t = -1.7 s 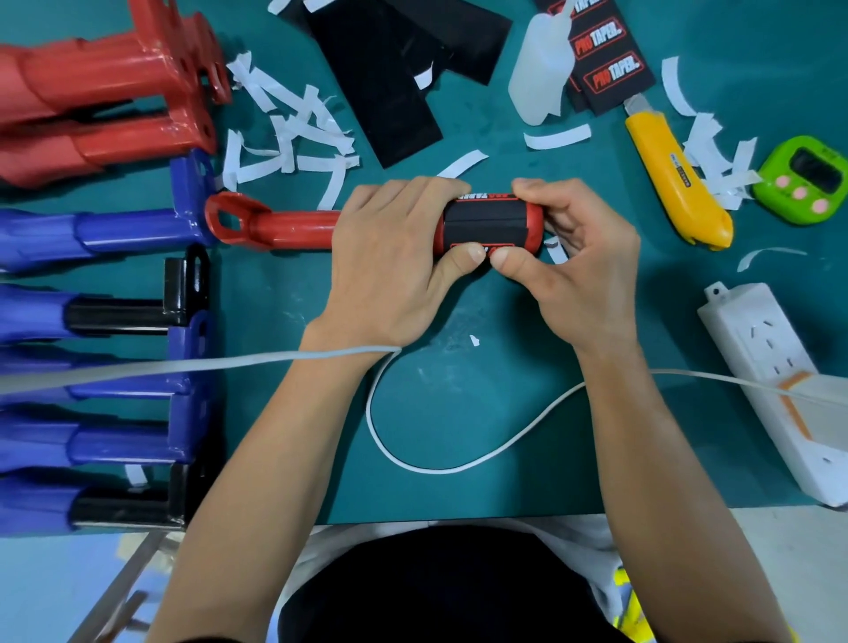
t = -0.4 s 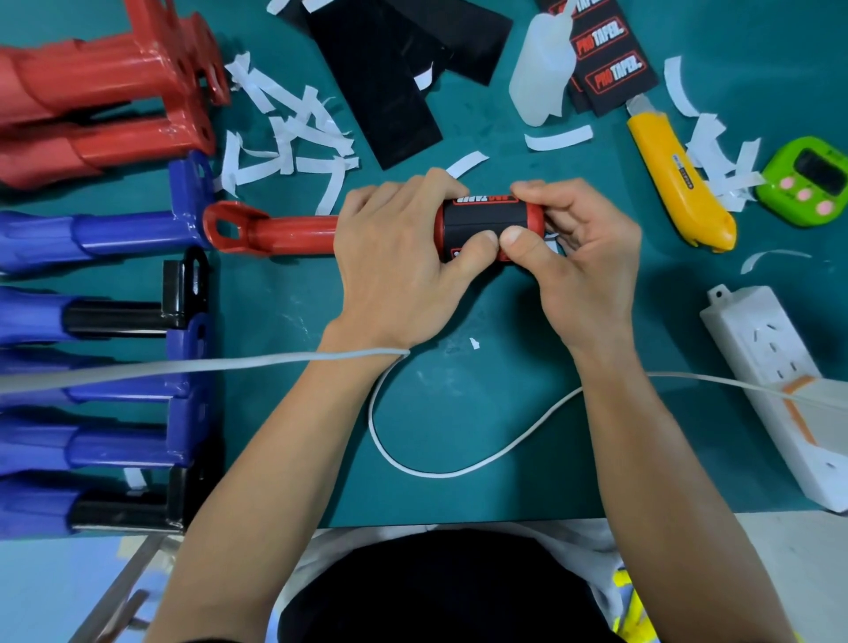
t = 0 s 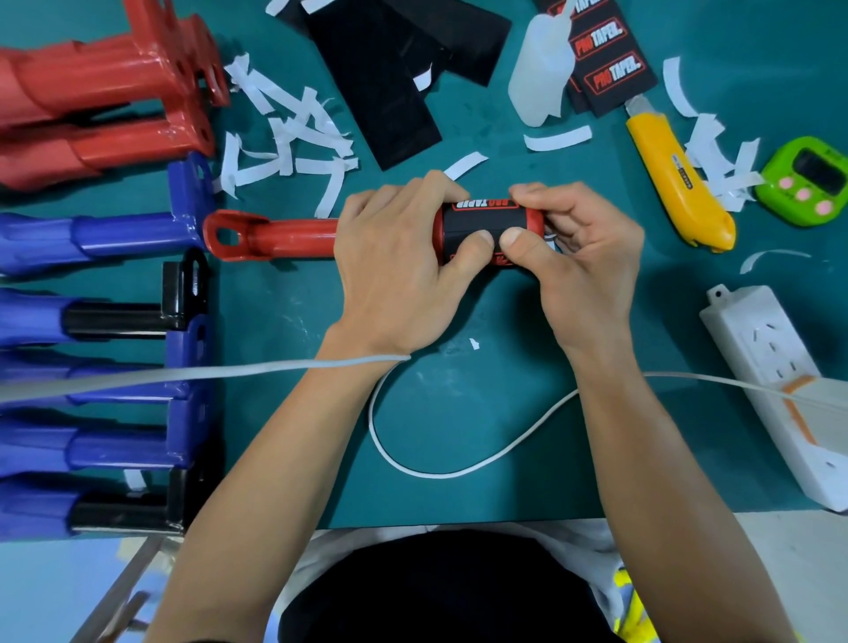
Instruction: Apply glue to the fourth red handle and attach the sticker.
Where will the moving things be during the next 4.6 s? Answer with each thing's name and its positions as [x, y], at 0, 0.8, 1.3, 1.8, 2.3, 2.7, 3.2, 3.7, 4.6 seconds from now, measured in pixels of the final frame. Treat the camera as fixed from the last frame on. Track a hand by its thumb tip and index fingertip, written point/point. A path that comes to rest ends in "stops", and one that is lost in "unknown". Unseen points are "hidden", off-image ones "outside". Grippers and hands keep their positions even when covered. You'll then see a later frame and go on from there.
left hand: [484, 228]/[461, 210] [483, 229]/[462, 209] [485, 234]/[463, 209] [471, 253]/[461, 194] [462, 235]/[457, 197] [461, 243]/[455, 202] [456, 224]/[459, 200] [430, 222]/[457, 185] [470, 214]/[459, 203]
right hand: [506, 238]/[520, 200] [509, 235]/[518, 202] [526, 243]/[512, 195] [499, 245]/[501, 198] [501, 238]/[500, 197] [481, 227]/[500, 197] [487, 230]/[502, 200] [510, 229]/[502, 198] [497, 217]/[501, 197]

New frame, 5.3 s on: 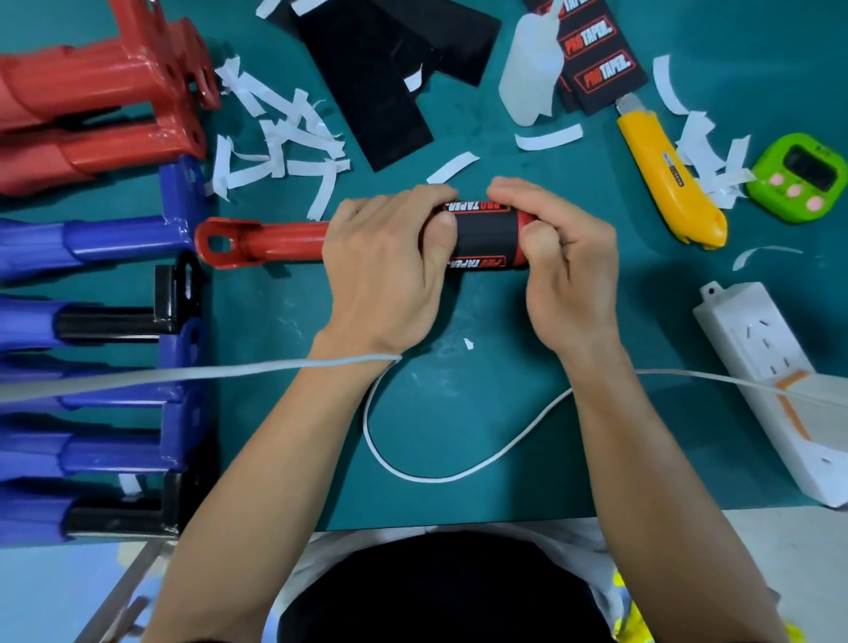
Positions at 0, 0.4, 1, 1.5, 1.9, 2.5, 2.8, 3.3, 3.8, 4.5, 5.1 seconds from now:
red handle with ProTaper sticker: [375, 240] [375, 239] [373, 237] [360, 224] [431, 207] [508, 314] [482, 322] [416, 261] [411, 254] [125, 211] [85, 185]
left hand: [443, 206]/[447, 200] [456, 209]/[444, 189] [414, 198]/[421, 158] [384, 192]/[396, 148] [388, 200]/[394, 161] [494, 235]/[476, 141] [460, 221]/[460, 170] [349, 147]/[325, 121] [313, 157]/[307, 159] [43, 237]/outside [42, 246]/outside
right hand: [527, 228]/[493, 194] [511, 226]/[490, 192] [521, 218]/[497, 190] [476, 291]/[482, 196] [523, 242]/[543, 143] [527, 186]/[485, 193] [447, 252]/[470, 162] [430, 308]/[438, 227] [455, 307]/[426, 207] [250, 236]/[148, 151] [219, 192]/[101, 140]

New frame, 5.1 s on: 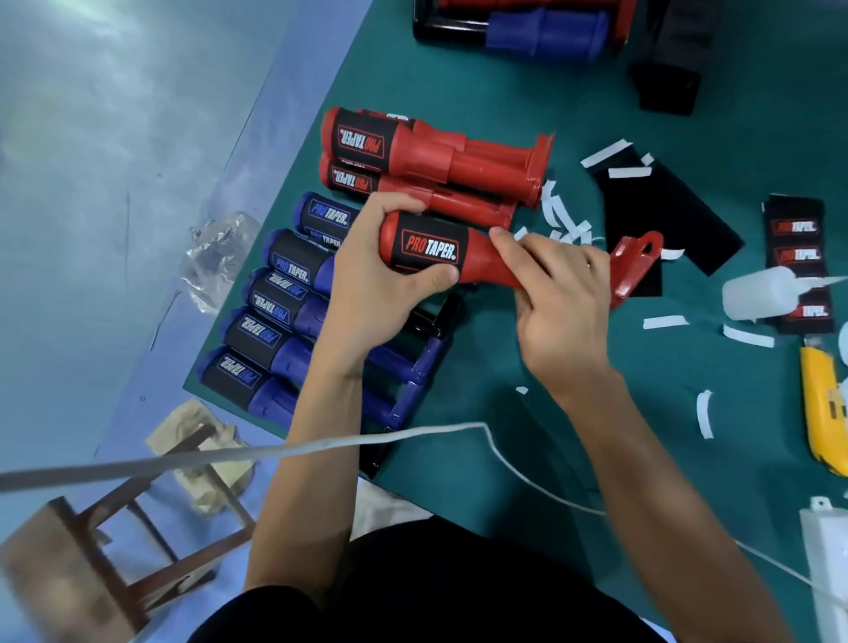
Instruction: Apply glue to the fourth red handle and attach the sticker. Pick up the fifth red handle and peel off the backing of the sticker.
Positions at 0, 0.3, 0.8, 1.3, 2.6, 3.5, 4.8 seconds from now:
red handle with ProTaper sticker: [504, 260] [509, 190] [455, 79] [440, 110] stops
plain red handle: [537, 4] [537, 4] [537, 4] [537, 4] [537, 4] outside [688, 362]
red handle with ProTaper sticker: [435, 155] [435, 155] [432, 175] [441, 212] [434, 151] [431, 143] [431, 143]
left hand: [454, 276]/[424, 222] [350, 172]/[357, 142] [338, 168]/[370, 126] [349, 212]/[386, 171] [369, 125]/[387, 86] [532, 165]/[568, 134] unknown
right hand: [540, 281]/[511, 231] [533, 229]/[513, 156] [490, 95]/[459, 60] [468, 117]/[438, 92] [562, 45]/outside outside unknown

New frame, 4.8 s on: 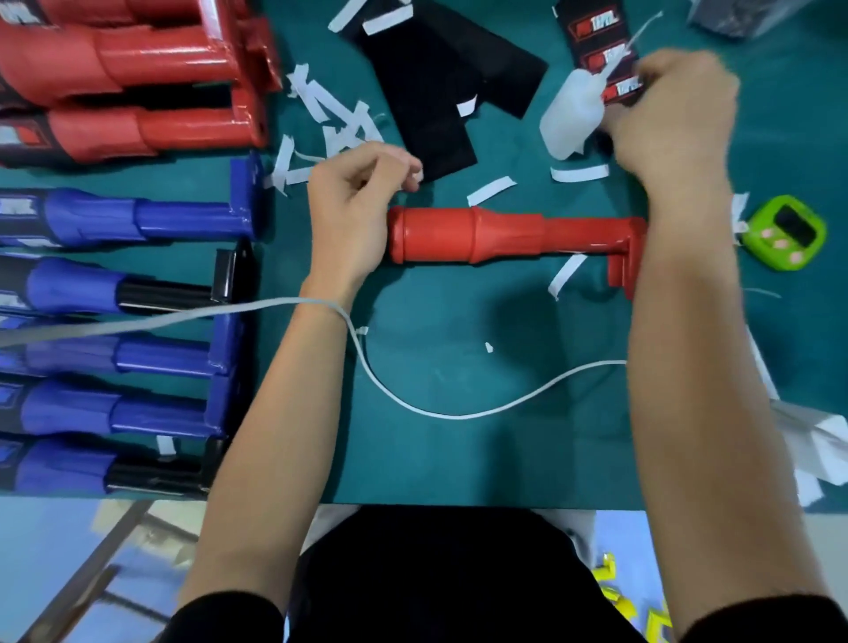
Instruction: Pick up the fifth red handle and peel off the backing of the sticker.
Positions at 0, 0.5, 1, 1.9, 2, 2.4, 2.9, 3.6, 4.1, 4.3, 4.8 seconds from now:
black ProTaper sticker: [603, 40] hidden hidden [474, 309] [470, 317] [487, 329] [488, 334] [486, 335] [481, 331] [481, 328] [486, 320]

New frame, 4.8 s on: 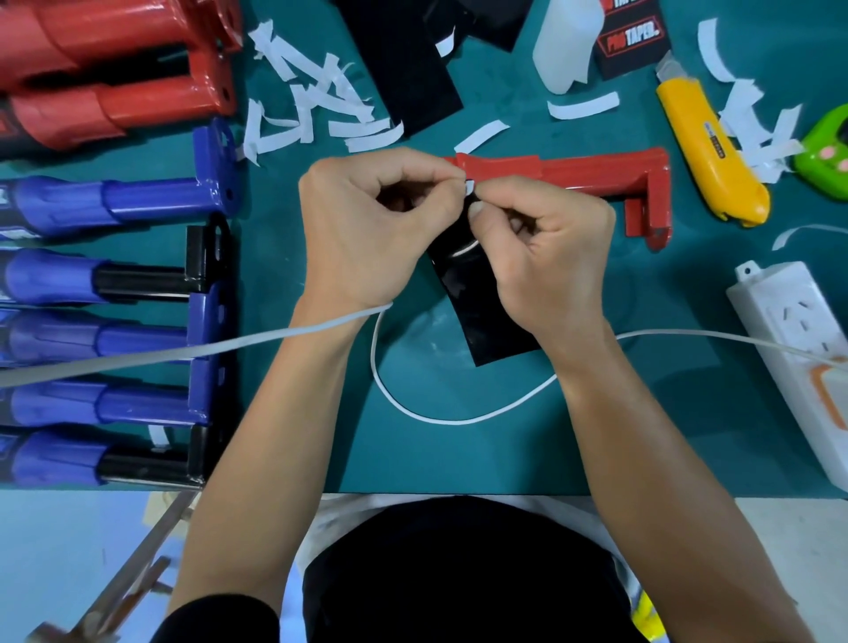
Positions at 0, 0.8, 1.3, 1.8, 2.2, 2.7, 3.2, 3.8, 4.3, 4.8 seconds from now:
black ProTaper sticker: [477, 281] [500, 238] [480, 243] [472, 256] [472, 258] [482, 261] [475, 265] [471, 263] [464, 271] [453, 263]
left hand: [445, 181]/[461, 170] [450, 187]/[459, 149] [447, 190]/[462, 174] [464, 194]/[476, 185] [464, 200]/[477, 193] [456, 201]/[465, 181] [450, 188]/[455, 195] [427, 194]/[437, 197] [468, 187]/[469, 179] [455, 181]/[464, 174]
right hand: [483, 204]/[474, 225] [546, 154]/[532, 179] [523, 171]/[550, 120] [492, 185]/[489, 171] [493, 184]/[493, 168] [495, 193]/[489, 199] [486, 203]/[482, 209] [477, 212]/[476, 173] [485, 205]/[476, 213] [481, 197]/[485, 180]

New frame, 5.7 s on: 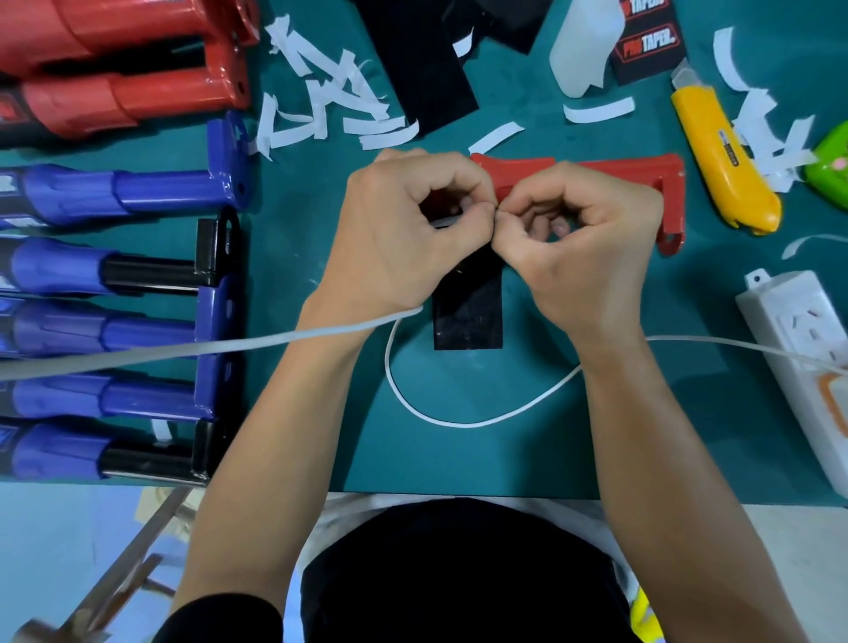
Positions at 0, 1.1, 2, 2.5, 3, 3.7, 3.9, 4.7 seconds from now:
black ProTaper sticker: [468, 274] [461, 286] [458, 293] [453, 289] [456, 287] [462, 283] [462, 284] [462, 301]
left hand: [476, 207]/[483, 215] [466, 205]/[467, 220] [464, 218]/[468, 232] [471, 202]/[475, 220] [472, 195]/[480, 208] [478, 204]/[488, 204] [477, 210]/[490, 211] [476, 243]/[491, 244]
right hand: [506, 217]/[503, 221] [511, 224]/[503, 239] [505, 227]/[501, 237] [512, 216]/[504, 226] [490, 223]/[491, 221] [504, 211]/[505, 211] [507, 215]/[504, 221] [508, 242]/[509, 256]

